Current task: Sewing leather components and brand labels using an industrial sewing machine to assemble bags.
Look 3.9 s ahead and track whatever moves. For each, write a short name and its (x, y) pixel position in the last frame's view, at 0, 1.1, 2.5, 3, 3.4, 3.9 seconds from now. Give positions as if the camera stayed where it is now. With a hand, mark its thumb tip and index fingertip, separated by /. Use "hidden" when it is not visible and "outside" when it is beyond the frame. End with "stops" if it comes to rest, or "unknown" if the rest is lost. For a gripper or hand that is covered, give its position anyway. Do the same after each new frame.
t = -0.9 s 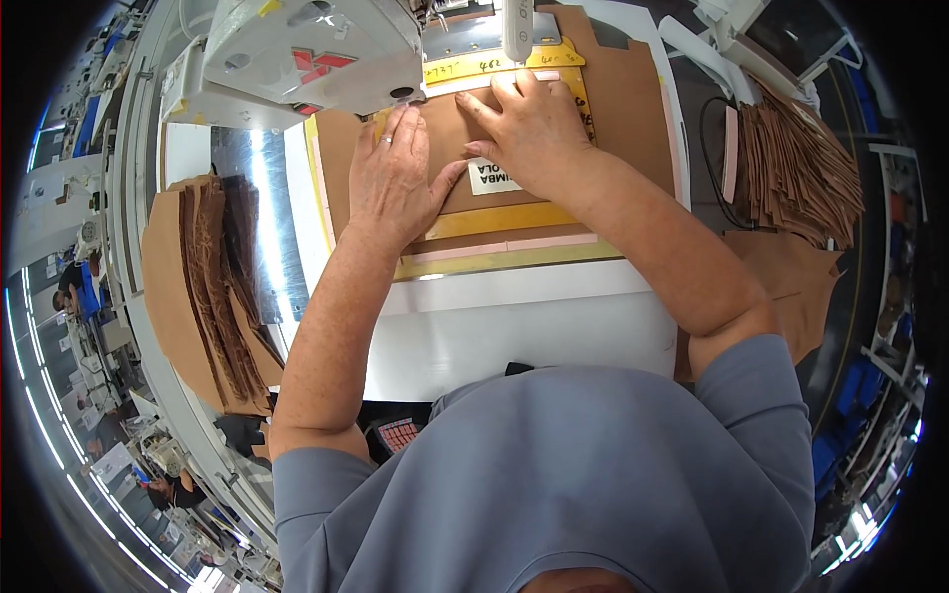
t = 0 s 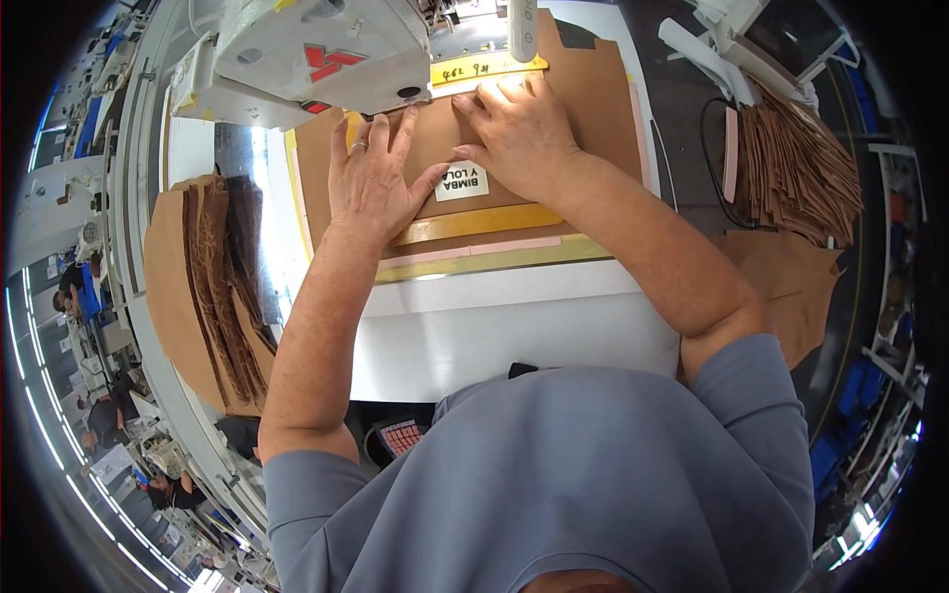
brown leather panel with brand label in yellow template frame: (442, 159) (406, 162) (375, 173) stops
left hand: (439, 166)/(406, 108) (395, 168)/(366, 123) (422, 136)/(422, 117) (425, 132)/(428, 108) (426, 135)/(430, 110) (430, 143)/(421, 112)
right hand: (464, 152)/(467, 105) (470, 151)/(474, 112) (437, 172)/(437, 118) (450, 176)/(446, 124) (451, 176)/(445, 124) (497, 122)/(495, 95)

